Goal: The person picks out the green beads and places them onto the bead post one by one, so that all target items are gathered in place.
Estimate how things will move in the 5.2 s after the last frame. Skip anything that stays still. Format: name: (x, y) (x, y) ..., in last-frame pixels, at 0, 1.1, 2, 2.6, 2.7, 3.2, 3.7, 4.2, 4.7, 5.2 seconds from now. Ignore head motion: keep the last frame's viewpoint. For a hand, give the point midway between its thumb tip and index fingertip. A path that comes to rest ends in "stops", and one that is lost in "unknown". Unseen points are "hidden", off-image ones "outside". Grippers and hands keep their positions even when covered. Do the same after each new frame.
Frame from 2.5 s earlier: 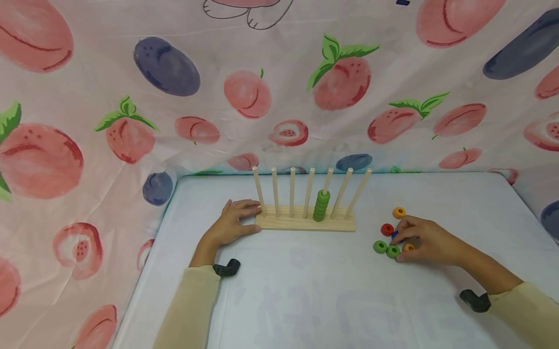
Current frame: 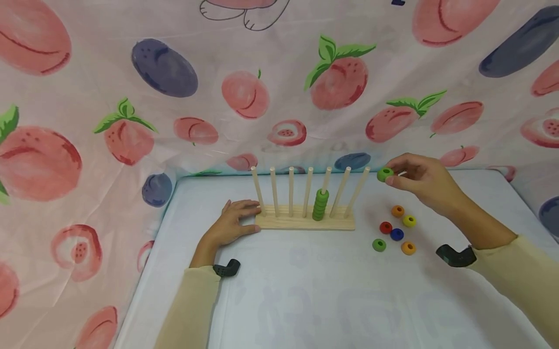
green wooden bead: (385, 174) (345, 160) (328, 169) (328, 171) (329, 172) (329, 172) (324, 189) stops
right hand: (385, 176) (348, 161) (331, 171) (331, 173) (331, 173) (331, 174) (332, 173) (348, 172) (371, 192) (380, 221)

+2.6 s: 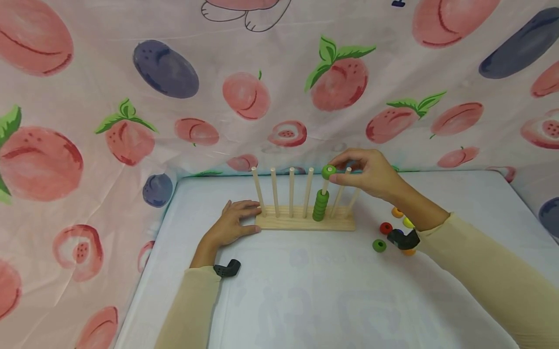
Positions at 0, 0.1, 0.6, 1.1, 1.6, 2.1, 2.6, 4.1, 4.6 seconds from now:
green wooden bead: (328, 172) (329, 173) (329, 173) (324, 190) stops
right hand: (331, 174) (331, 174) (332, 174) (333, 173) (348, 172) (372, 193) (380, 221) (379, 248) (382, 236)

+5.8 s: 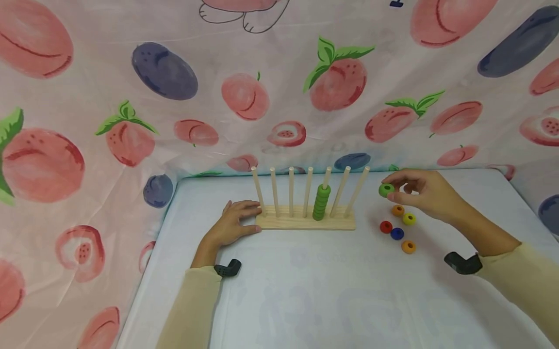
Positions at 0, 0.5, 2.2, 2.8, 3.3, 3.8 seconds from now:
green wooden bead: (386, 190) (378, 163) (328, 170) (329, 171) (328, 172) hidden
right hand: (386, 191) (378, 165) (328, 171) stops

